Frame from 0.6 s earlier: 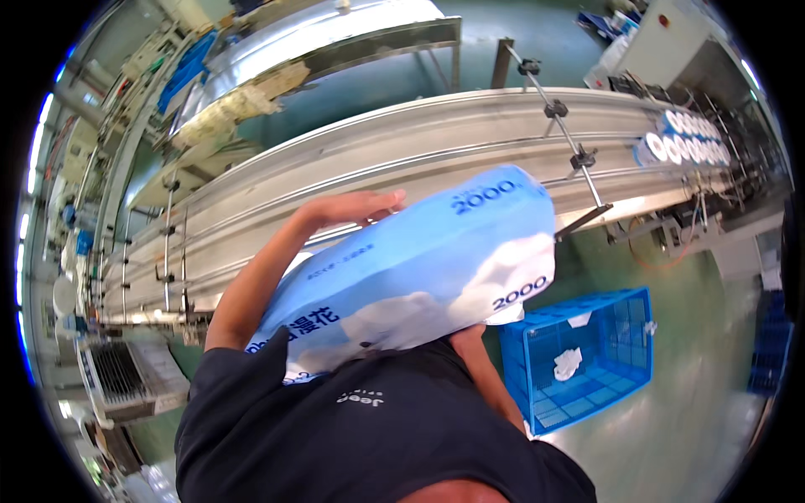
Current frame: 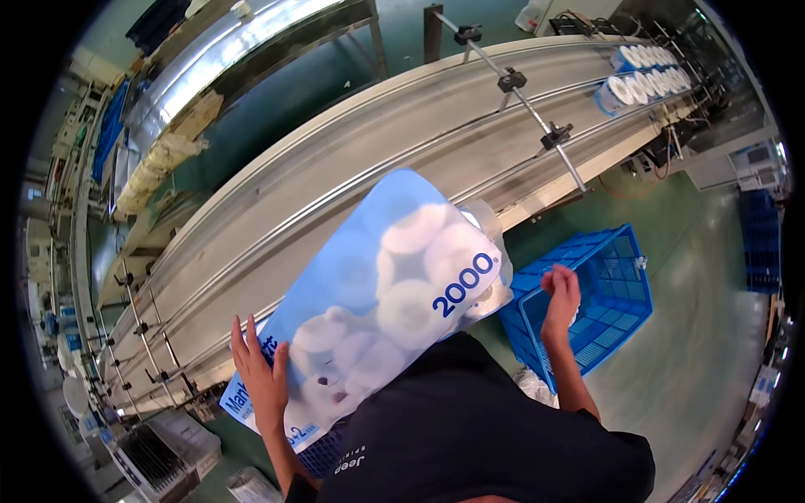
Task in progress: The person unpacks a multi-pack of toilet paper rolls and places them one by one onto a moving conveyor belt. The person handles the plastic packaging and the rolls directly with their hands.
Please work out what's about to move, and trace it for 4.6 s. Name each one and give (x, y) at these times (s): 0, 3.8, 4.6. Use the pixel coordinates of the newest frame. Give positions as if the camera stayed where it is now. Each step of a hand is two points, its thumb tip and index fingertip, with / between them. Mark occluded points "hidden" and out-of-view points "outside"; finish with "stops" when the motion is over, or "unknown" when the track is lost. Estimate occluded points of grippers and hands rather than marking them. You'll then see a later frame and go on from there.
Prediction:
plastic toilet paper multi-pack: (371, 308) (297, 330) (368, 311)
right hand: (552, 271)/(547, 265) (272, 260)/(279, 256) (502, 212)/(488, 186)

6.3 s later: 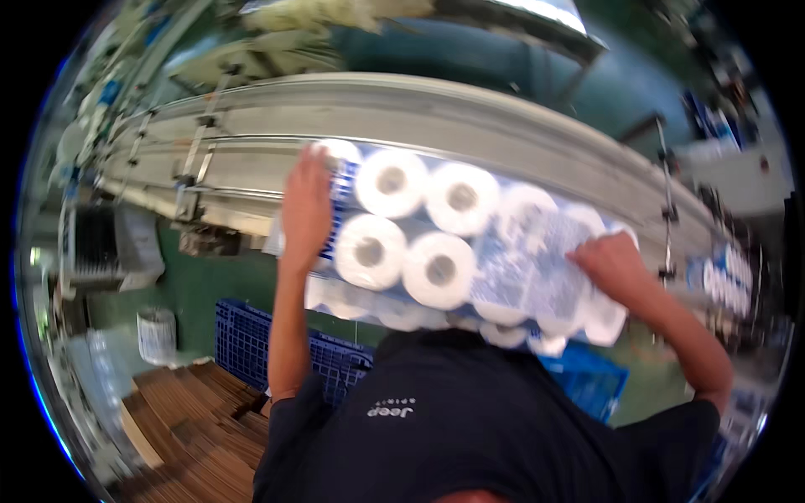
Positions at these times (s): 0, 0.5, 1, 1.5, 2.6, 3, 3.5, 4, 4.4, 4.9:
plastic toilet paper multi-pack: (465, 241) (460, 232) (454, 209) (460, 196) (467, 187) (453, 201) (465, 250) (458, 254) (465, 252) (461, 241)
blue-wrapped toilet paper roll: hidden hidden hidden hidden hidden (528, 249) (528, 249) (528, 249) (519, 256) (523, 269)
left hand: (326, 177)/(323, 153) (477, 230)/(502, 176) (488, 218)/(515, 171) (483, 157)/(519, 141) (522, 162)/(526, 153) (477, 109)/(483, 105) (500, 164)/(511, 165) (529, 229)/(530, 205) (536, 226)/(535, 206) (531, 195)/(531, 179)
right hand: (585, 265)/(585, 268) (535, 285)/(541, 277) (493, 247)/(497, 228) (468, 242)/(490, 242) (488, 192)/(504, 203) (432, 332)/(457, 334) (445, 380)/(468, 371) (504, 321)/(499, 278) (514, 307)/(505, 280) (515, 328)/(504, 305)

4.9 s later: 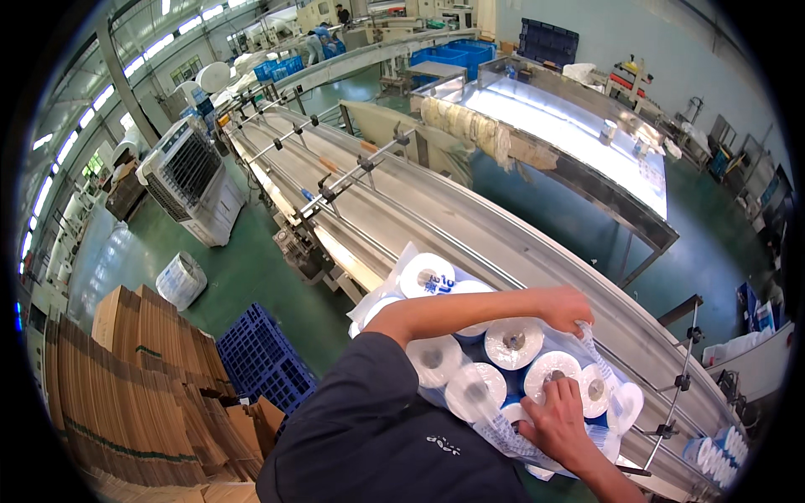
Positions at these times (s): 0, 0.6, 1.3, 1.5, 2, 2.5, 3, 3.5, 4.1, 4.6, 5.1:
plastic toilet paper multi-pack: (503, 365) (501, 388) (504, 378) (503, 380) (502, 379) (502, 379) (502, 379) (502, 379) (502, 379) (502, 379) (494, 395)
blue-wrapped toilet paper roll: (553, 379) (669, 299) (655, 366) stops
blue-wrapped toilet paper roll: (517, 423) (623, 320) (632, 346) stops
blue-wrapped toilet paper roll: (597, 390) (597, 390) (597, 390) (597, 390) (585, 377) (583, 366) (584, 375) (637, 300) (603, 322) (623, 330) (623, 330)
blue-wrapped toilet paper roll: (513, 343) (513, 343) (513, 343) (513, 343) (527, 334) (527, 339) (529, 330) (579, 246) (560, 291) (585, 302) (604, 313)
left hand: (577, 336)/(581, 325) (557, 357)/(578, 347) (458, 372)/(474, 372) (467, 361)/(496, 349) (506, 390)/(536, 377) (507, 348)/(546, 358) (494, 341)/(552, 330) (579, 228)/(578, 213) (574, 285)/(560, 260) (574, 307)/(569, 300) (582, 382)/(596, 384)
right hand: (526, 428)/(527, 404) (646, 334)/(669, 308) (637, 344)/(649, 351) (646, 329)/(663, 317) (583, 389)/(595, 367) (560, 383)/(585, 344) (558, 399)/(576, 349) (640, 302)/(658, 282) (596, 314)/(611, 305) (640, 426)/(644, 420) (617, 436)/(632, 433)

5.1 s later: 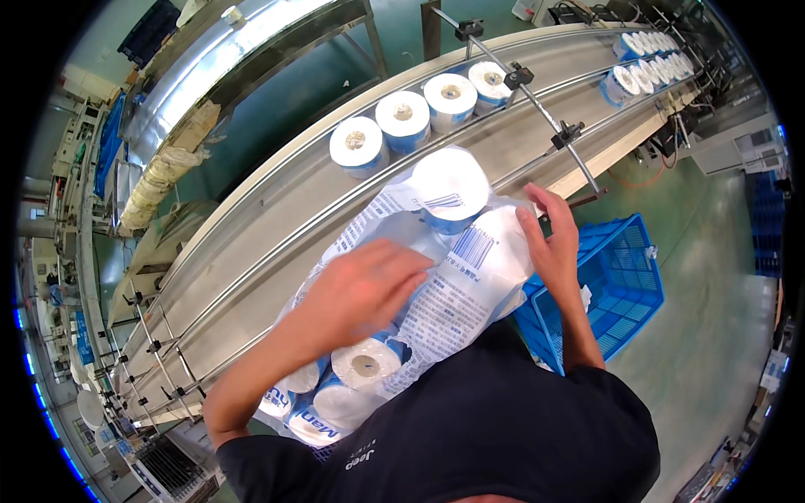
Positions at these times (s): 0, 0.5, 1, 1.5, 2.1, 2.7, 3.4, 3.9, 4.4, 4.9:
plastic toilet paper multi-pack: (402, 302) (390, 288) (372, 280) (378, 274) (372, 284) (375, 290) (377, 266) (410, 268) (410, 270) (406, 283)
blue-wrapped toilet paper roll: (449, 187) (460, 181) (440, 180) (448, 208) (426, 244) (430, 245) (419, 228) (489, 242) (478, 249) (456, 246)
blue-wrapped toilet paper roll: (503, 243) (531, 246) (565, 257) (664, 339) (664, 339) (664, 339) hidden hidden hidden hidden
left hand: (397, 271)/(413, 250) (438, 228)/(462, 204) (410, 231)/(428, 203) (424, 255)/(448, 244) (396, 299)/(424, 283) (408, 306)/(443, 265) (399, 277)/(422, 246) (459, 312)/(481, 279) (452, 316)/(473, 285) (445, 316)/(462, 287)
right hand: (521, 214)/(531, 189) (515, 291)/(526, 221) (492, 286)/(499, 226) (507, 281)/(503, 268) (491, 305)/(491, 289) (497, 297)/(497, 292) (506, 278)/(508, 275) (543, 267)/(543, 265) (474, 240)/(471, 226) (470, 270)/(472, 234)

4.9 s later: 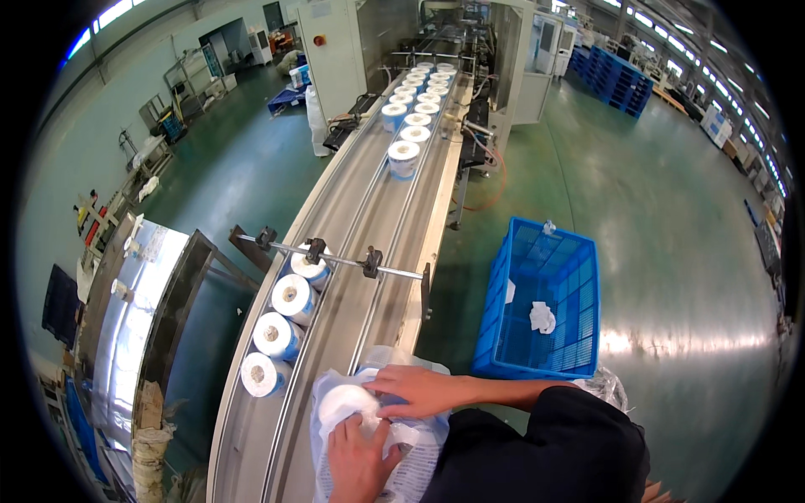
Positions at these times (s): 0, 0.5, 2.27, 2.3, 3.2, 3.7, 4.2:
plastic toilet paper multi-pack: (380, 440) (378, 441) (353, 489) (355, 489) (362, 500) (357, 454) (358, 480)
blue-wrapped toilet paper roll: (348, 410) (346, 409) (311, 432) (312, 432) (320, 439) (323, 439) (326, 446)
blue-wrapped toilet paper roll: hidden hidden hidden hidden (286, 497) (402, 465) (383, 475)
left hand: (396, 450)/(387, 426) (396, 450)/(385, 426) (350, 465)/(341, 443) (350, 466)/(342, 445) (359, 480)/(349, 455) (357, 476)/(348, 451) (370, 489)/(360, 464)
right hand: (381, 412)/(366, 387) (380, 402)/(358, 384) (374, 464)/(364, 455) (379, 474)/(371, 465) (373, 429)/(356, 425) (323, 408)/(327, 401) (312, 412)/(313, 404)

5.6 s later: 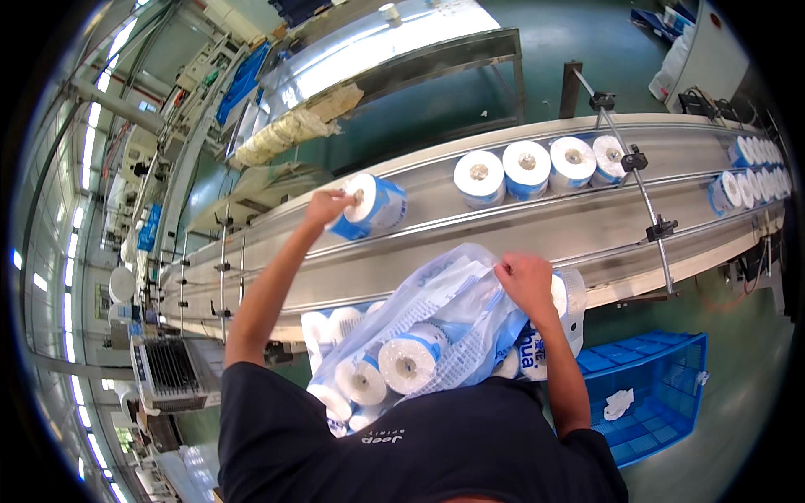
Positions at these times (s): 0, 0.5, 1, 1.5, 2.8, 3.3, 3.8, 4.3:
plastic toilet paper multi-pack: (421, 333) (428, 329) (430, 331) (436, 326) (501, 296) (477, 315) (457, 310) (457, 310)
blue-wrapped toilet paper roll: (609, 160) (609, 160) (621, 160) (641, 157) stops
blue-wrapped toilet paper roll: (570, 163) (570, 163) (582, 162) (605, 153) stops
blue-wrapped toilet paper roll: (526, 169) (526, 169) (538, 167) (567, 162) stops
blue-wrapped toilet paper roll: (479, 179) (479, 179) (492, 177) (527, 176) stops
blue-wrapped toilet paper roll: (377, 202) (408, 196) (444, 185) (482, 177) stops
blue-wrapped toilet paper roll: (348, 216) (370, 204) (403, 194) (438, 187) (431, 189) stops
blue-wrapped toilet paper roll: (361, 379) hidden hidden hidden hidden (487, 317) (434, 325) (453, 324)
blue-wrapped toilet paper roll: (413, 358) (413, 358) (413, 358) hidden (480, 348) (541, 354) (486, 376) (494, 372)
left hand: (353, 202)/(343, 198) (358, 186)/(345, 173) (392, 201)/(384, 205) (418, 209)/(412, 202) (419, 266)/(417, 270) (326, 295)/(342, 301) (449, 345)/(459, 297) (465, 358)/(472, 288)
right hand: (498, 266)/(508, 271) (499, 268)/(508, 275) (499, 271)/(507, 278) (493, 266)/(502, 273) (593, 267)/(591, 275) (554, 334)/(565, 309) (490, 389)/(496, 326) (491, 398)/(497, 340)

